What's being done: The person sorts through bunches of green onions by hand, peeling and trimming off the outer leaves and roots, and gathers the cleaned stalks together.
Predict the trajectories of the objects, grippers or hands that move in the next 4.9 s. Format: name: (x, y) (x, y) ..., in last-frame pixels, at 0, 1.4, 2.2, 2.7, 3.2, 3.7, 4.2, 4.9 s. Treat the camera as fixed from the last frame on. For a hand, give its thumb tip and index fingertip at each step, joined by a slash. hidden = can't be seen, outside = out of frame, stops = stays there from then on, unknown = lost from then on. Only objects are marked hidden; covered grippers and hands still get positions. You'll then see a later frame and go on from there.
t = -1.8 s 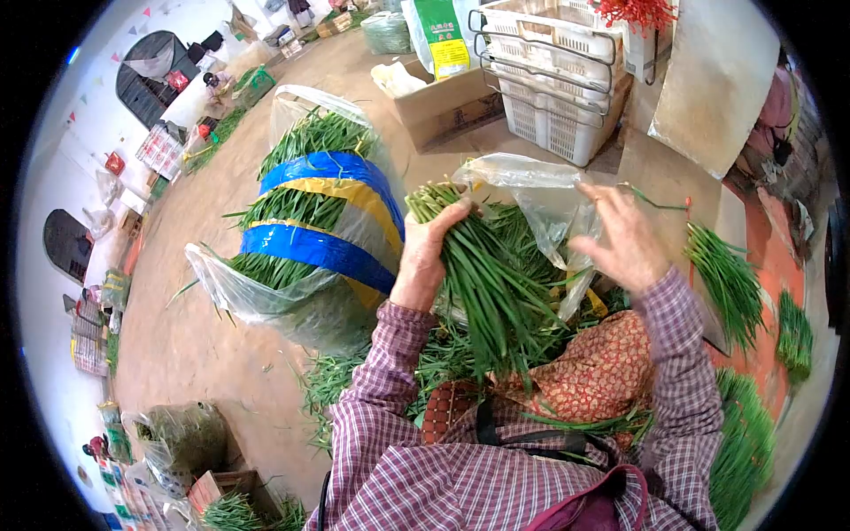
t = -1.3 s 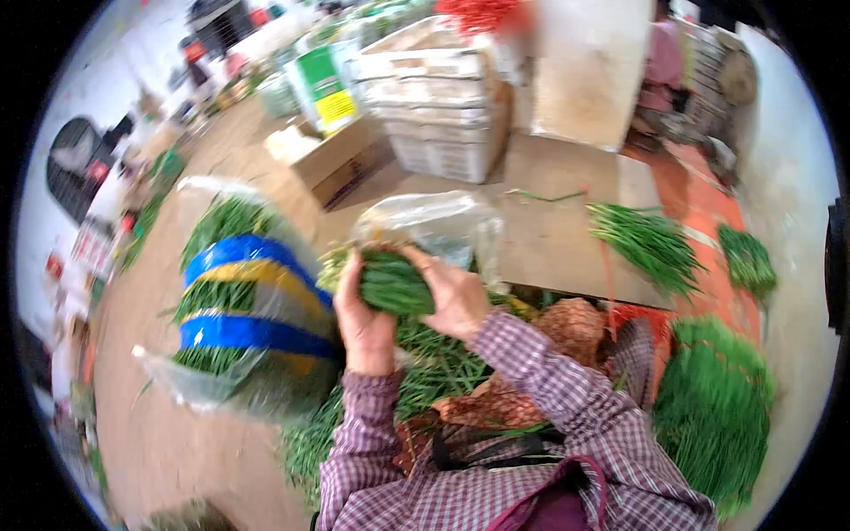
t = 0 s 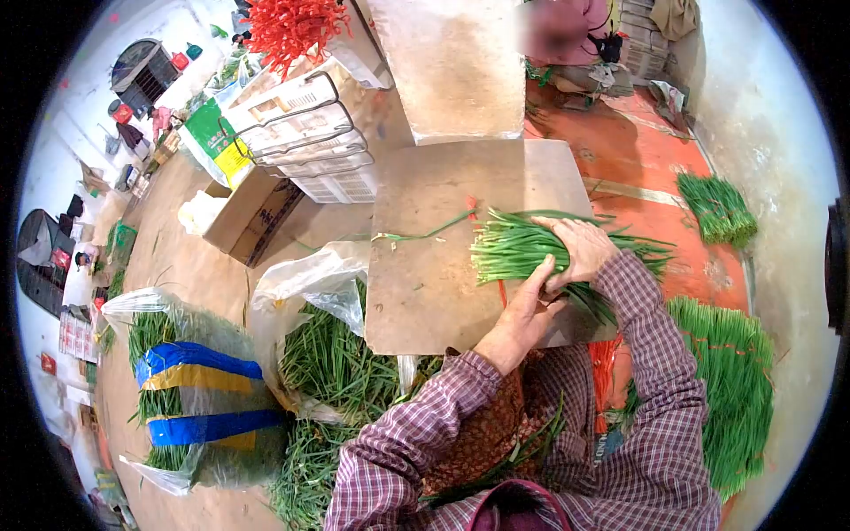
bunch of trimmed green onions: (538, 250) (500, 243) (514, 252) stops
left hand: (551, 261)/(557, 258) (476, 303)/(447, 233) (336, 420)/(335, 415) (391, 398)/(380, 382) (350, 368)/(343, 359) (353, 357)/(346, 351) (372, 353)/(372, 345) (378, 347)/(364, 347)
right hand: (551, 285)/(537, 217) (478, 272)/(447, 220) (397, 439)/(397, 434) (374, 362)/(373, 351) (369, 306)/(381, 300) (362, 335)/(378, 336) (369, 338)/(396, 333) (387, 332)/(391, 332)

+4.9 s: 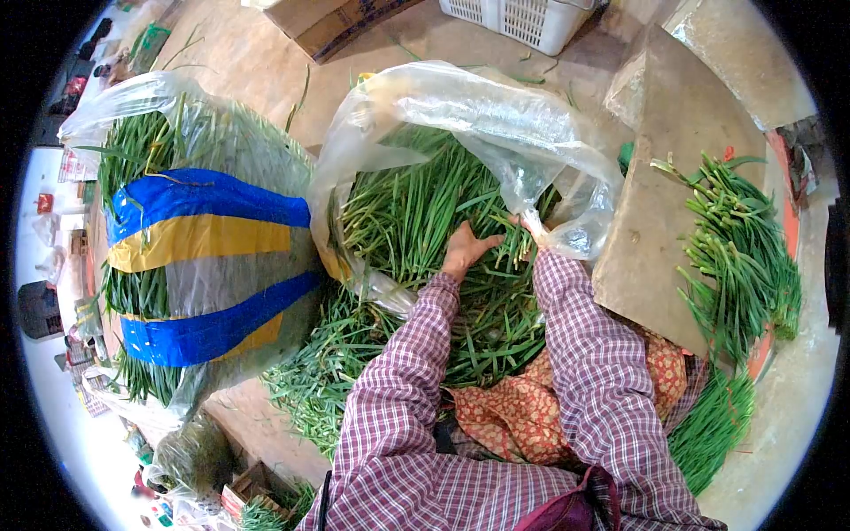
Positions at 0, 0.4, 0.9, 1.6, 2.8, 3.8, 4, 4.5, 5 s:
bunch of untrimmed green onions: (505, 228) (497, 221) (499, 214) (509, 227) (517, 241) (310, 386) (325, 404) (412, 489) outside
left hand: (499, 234)/(469, 220) (472, 224)/(461, 220) (493, 222)/(484, 194) (496, 239)/(490, 234) (496, 270)/(493, 253) (291, 431)/(315, 357) (294, 439)/(329, 372) outside/(441, 458) outside/(496, 465)
right hand: (515, 217)/(512, 215) (505, 206)/(505, 202) (486, 200)/(493, 188) (502, 215)/(504, 209) (485, 260)/(479, 261) (409, 496)/(392, 407) (416, 495)/(388, 428) (452, 416)/(469, 280) outside

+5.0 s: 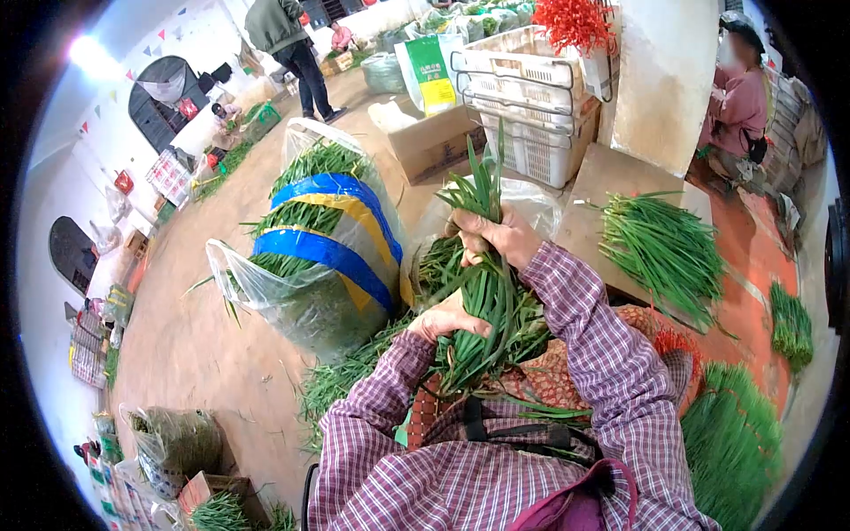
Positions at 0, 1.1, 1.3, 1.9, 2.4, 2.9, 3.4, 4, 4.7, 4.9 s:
bunch of untrimmed green onions: (483, 285) (469, 226) (445, 233) (392, 234) (361, 223) (382, 221) (334, 217) (500, 265) (466, 261) (453, 265)
left hand: (489, 333)/(499, 288) (489, 224)/(490, 212) (427, 191)/(437, 185) (326, 180)/(335, 179) (302, 197)/(307, 194) (322, 187)/(330, 185) (276, 193)/(286, 199) (498, 324)/(526, 315) (478, 304)/(479, 285) (467, 306)/(465, 285)
right hand: (456, 219)/(455, 234) (435, 154)/(430, 157) (438, 258)/(455, 187) (482, 320)/(474, 327) (520, 383)/(525, 330) (453, 262)/(454, 262) (496, 352)/(504, 336) (506, 234)/(480, 240) (466, 281)/(466, 252) (469, 299)/(493, 267)

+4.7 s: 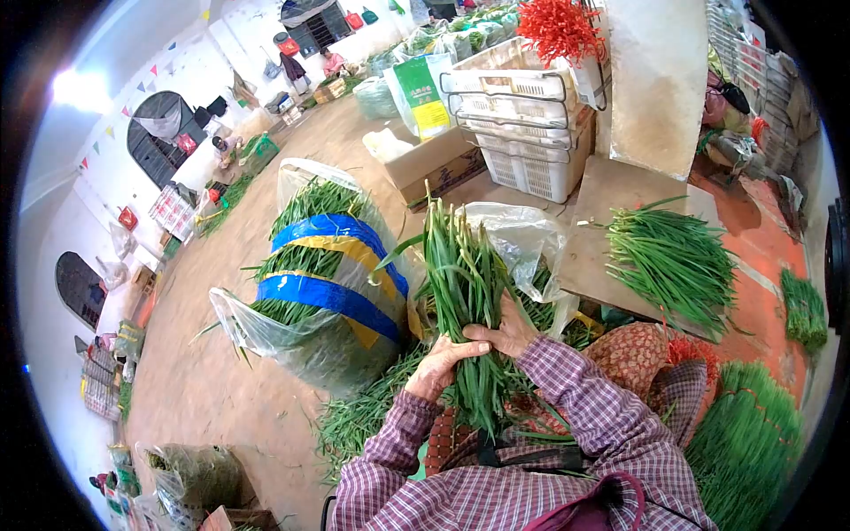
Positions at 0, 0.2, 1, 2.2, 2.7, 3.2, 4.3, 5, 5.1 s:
bunch of untrimmed green onions: (469, 303) (456, 306) (450, 315) (443, 312) (444, 309) (434, 312) stops
small bunch of sorted green onions: hidden hidden (521, 252) (526, 254) (487, 264) (524, 254) (504, 259) (517, 254) (523, 252)
left hand: (483, 346)/(484, 324) (472, 348)/(470, 325) (469, 348)/(465, 325) (467, 347)/(462, 324) (469, 342)/(464, 322) (456, 349)/(452, 325) (455, 353)/(454, 336) stops
right hand: (469, 327)/(468, 292) (474, 341)/(498, 302) (555, 197)/(551, 193) (499, 238)/(505, 233) (460, 260)/(467, 258) (493, 237)/(495, 230) (470, 260)/(486, 243) (497, 245)/(499, 234) (506, 244)/(508, 229)

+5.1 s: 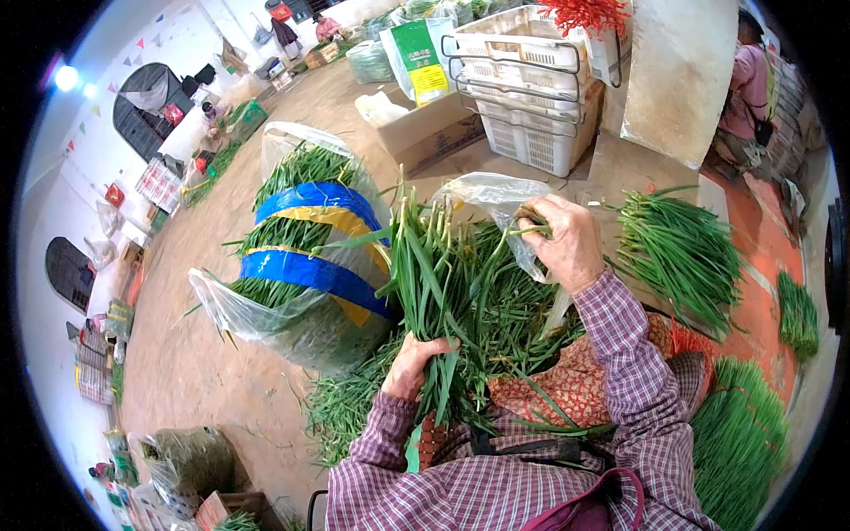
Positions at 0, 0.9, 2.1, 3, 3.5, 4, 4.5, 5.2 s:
small bunch of sorted green onions: (542, 236) (519, 262) (529, 277) (602, 252) (534, 252) (544, 273) (600, 210) (552, 257)
left hand: (453, 343)/(451, 321) (457, 343)/(457, 324) (440, 351)/(447, 339) (432, 355)/(438, 338) (439, 354)/(442, 336) (439, 353)/(441, 341) (444, 349)/(447, 336) (454, 349)/(451, 322)
right hand: (523, 226)/(526, 209) (488, 248)/(489, 243) (480, 276)/(483, 251) (569, 190)/(561, 189) (494, 189)/(492, 202) (504, 234)/(501, 232) (619, 159)/(602, 168) (515, 229)/(527, 235)

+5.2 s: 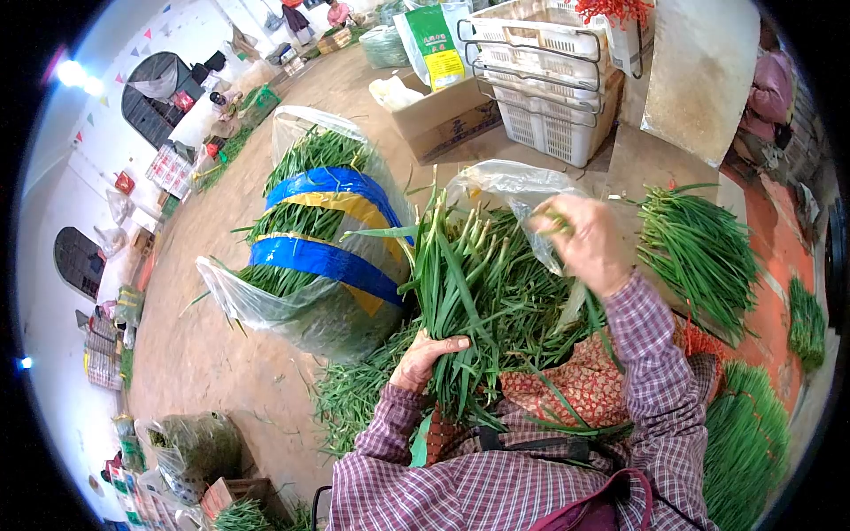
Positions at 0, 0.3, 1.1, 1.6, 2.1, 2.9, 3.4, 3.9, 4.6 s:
bunch of untrimmed green onions: (454, 295) (459, 293) (478, 289) (479, 279) (470, 275) (471, 269) (474, 267) (473, 268) (455, 276)
small bunch of sorted green onions: (574, 252) (592, 245) (570, 248) (597, 267) (641, 267) (593, 291) (594, 257) (629, 278) (686, 215)
left hand: (468, 343)/(466, 316) (474, 336)/(469, 311) (482, 333)/(474, 310) (473, 326)/(464, 299) (463, 314)/(449, 292) (457, 311)/(443, 284) (467, 307)/(452, 282) (477, 307)/(463, 289) (474, 317)/(467, 294)
right hand: (537, 222)/(549, 228) (554, 223)/(553, 207) (534, 223)/(540, 202) (550, 218)/(553, 226) (629, 182)/(620, 195) (546, 227)/(552, 238) (579, 170)/(575, 182) (608, 206)/(607, 220) (740, 163)/(717, 168)

